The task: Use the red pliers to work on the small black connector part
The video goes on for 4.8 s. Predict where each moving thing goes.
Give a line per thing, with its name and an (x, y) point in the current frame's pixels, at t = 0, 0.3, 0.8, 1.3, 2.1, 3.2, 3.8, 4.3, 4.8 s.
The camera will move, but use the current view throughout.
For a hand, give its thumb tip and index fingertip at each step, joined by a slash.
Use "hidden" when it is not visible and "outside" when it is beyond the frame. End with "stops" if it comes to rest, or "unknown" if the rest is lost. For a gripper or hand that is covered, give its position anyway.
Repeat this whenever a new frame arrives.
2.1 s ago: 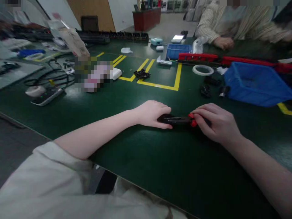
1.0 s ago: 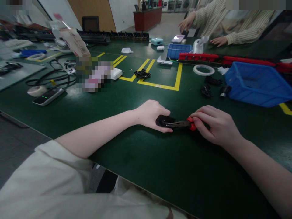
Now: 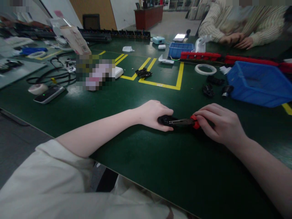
right hand: (197, 119)/(194, 119) (197, 118)/(195, 120) (197, 118)/(194, 120) (198, 118)/(195, 120) (200, 118)/(195, 119) (201, 116)/(196, 119) (201, 117)/(194, 114) (202, 118)/(194, 107) (201, 117)/(194, 103)

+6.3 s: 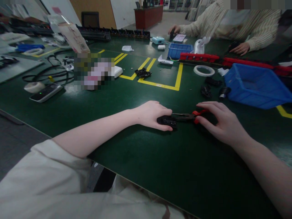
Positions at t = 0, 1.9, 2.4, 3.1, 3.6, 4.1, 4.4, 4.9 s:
red-handled needle-nose pliers: (194, 117) hidden hidden (228, 123) (226, 121) (221, 121) stops
small black connector part: (167, 121) (178, 106) (183, 107) (189, 118) stops
left hand: (173, 131)/(164, 121) (189, 111)/(177, 111) (195, 112)/(180, 113) (202, 124)/(181, 120) (202, 125)/(183, 120) (201, 128)/(183, 121) stops

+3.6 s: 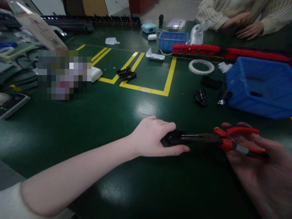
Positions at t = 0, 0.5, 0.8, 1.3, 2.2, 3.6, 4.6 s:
red-handled needle-nose pliers: (221, 139) (214, 140) (213, 139) (214, 139) stops
left hand: (188, 151)/(167, 140) (187, 155)/(168, 141) (187, 157)/(168, 142) (186, 157)/(169, 141) (187, 159)/(170, 141) (187, 159)/(171, 143) (185, 161)/(170, 144)
right hand: (248, 134)/(240, 126) (237, 135)/(236, 126) (238, 139)/(235, 127) (238, 140)/(236, 126) (239, 140)/(239, 126) (244, 135)/(242, 129) (244, 135)/(240, 128)

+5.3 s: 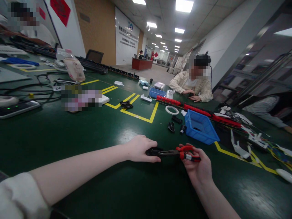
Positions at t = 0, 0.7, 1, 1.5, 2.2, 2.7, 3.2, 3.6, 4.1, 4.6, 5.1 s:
red-handled needle-nose pliers: (180, 153) (179, 152) (179, 152) (178, 153) (177, 152) (176, 153) (179, 155) stops
small black connector part: (154, 151) (154, 152) (154, 152) (154, 152) (154, 152) (153, 152) (154, 154) (153, 158) (154, 157) (154, 155) (154, 155)
left hand: (160, 162)/(152, 153) (160, 162)/(152, 153) (160, 162)/(152, 152) (160, 162)/(152, 152) (160, 162)/(151, 152) (160, 163)/(151, 153) (160, 167)/(152, 155) (158, 172)/(152, 158) (159, 170)/(152, 157) (160, 166)/(151, 155) (160, 167)/(152, 155)
right hand: (191, 148)/(190, 144) (190, 146)/(188, 144) (190, 146)/(188, 144) (187, 146)/(187, 145) (188, 145)/(187, 144) (187, 148)/(187, 145) (196, 149)/(189, 146) (199, 150)/(190, 147) (196, 152)/(191, 147) stops

